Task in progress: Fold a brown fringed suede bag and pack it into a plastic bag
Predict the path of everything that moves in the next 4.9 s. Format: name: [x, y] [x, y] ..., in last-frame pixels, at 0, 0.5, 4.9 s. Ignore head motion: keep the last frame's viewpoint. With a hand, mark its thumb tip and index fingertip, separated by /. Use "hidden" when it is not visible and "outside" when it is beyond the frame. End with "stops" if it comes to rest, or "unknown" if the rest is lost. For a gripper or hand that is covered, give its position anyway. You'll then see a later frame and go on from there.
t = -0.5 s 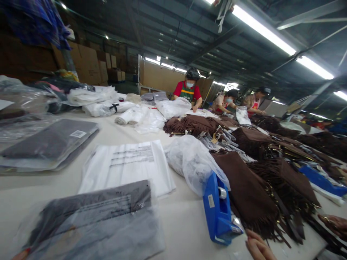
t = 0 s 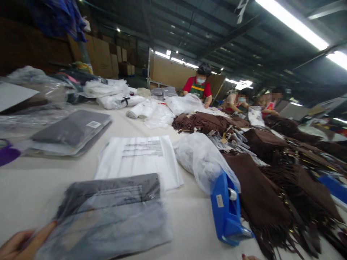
brown fringed suede bag: [259, 194] hidden [253, 175]

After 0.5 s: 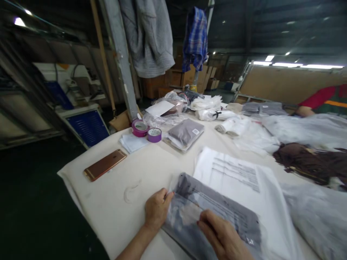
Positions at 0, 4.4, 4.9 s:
packed item in clear plastic bag: [211, 220] hidden [182, 125]

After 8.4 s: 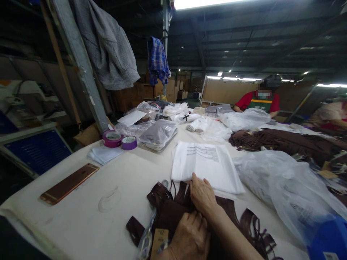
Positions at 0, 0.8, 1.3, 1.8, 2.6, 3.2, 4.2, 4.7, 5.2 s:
brown fringed suede bag: [198, 231] [197, 233] [200, 232] [200, 234] [201, 235] [196, 235] [195, 238] stops
left hand: [206, 233]/[209, 226] [202, 224]/[204, 223] [189, 184]/[192, 189] [198, 187]/[199, 188] [187, 181]/[183, 174] [157, 188]/[156, 187] [146, 183]/[148, 178] [142, 183]/[142, 178] [135, 229]/[131, 231]
right hand: [192, 183]/[191, 175] [200, 184]/[187, 173] [204, 188]/[203, 172] [203, 188]/[199, 172] [197, 204]/[190, 196] [196, 208]/[191, 206] stops

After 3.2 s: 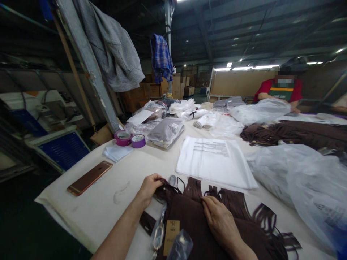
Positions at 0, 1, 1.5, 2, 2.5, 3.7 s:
left hand: [166, 183]/[165, 183] [156, 179]/[157, 173] [151, 179]/[151, 173] [147, 220]/[144, 222] [143, 222]/[144, 215] [165, 210]/[161, 212]

